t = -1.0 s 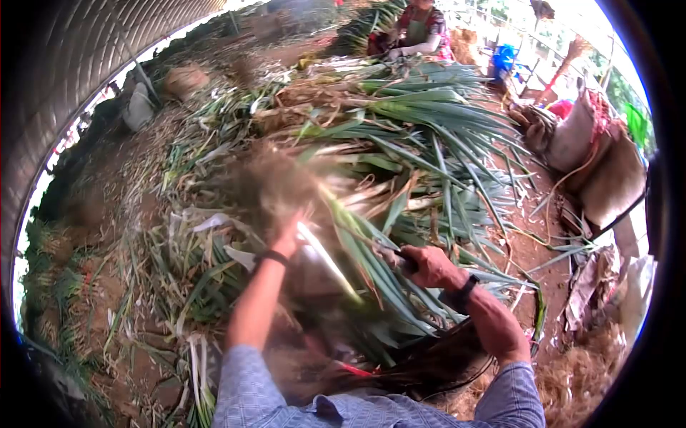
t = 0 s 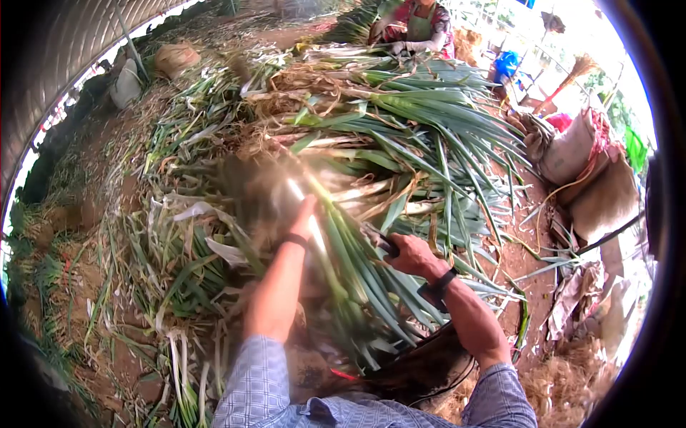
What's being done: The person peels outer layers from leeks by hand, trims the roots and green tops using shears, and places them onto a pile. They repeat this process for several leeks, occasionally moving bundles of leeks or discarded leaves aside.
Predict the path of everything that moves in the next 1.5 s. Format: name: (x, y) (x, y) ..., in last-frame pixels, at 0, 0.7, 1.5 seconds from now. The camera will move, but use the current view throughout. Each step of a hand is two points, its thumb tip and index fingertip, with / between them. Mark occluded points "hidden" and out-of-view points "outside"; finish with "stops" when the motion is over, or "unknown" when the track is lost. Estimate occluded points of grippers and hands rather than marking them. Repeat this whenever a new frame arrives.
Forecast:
bunch of leeks with white stalks: (345, 257) (353, 249) (363, 266)
black-handled shears: (381, 242) (395, 237) (397, 257)
left hand: (310, 199)/(312, 196) (324, 186)/(332, 190) (332, 204)/(336, 200)
right hand: (386, 258)/(391, 247) (398, 255)/(400, 242) (404, 269)/(407, 260)

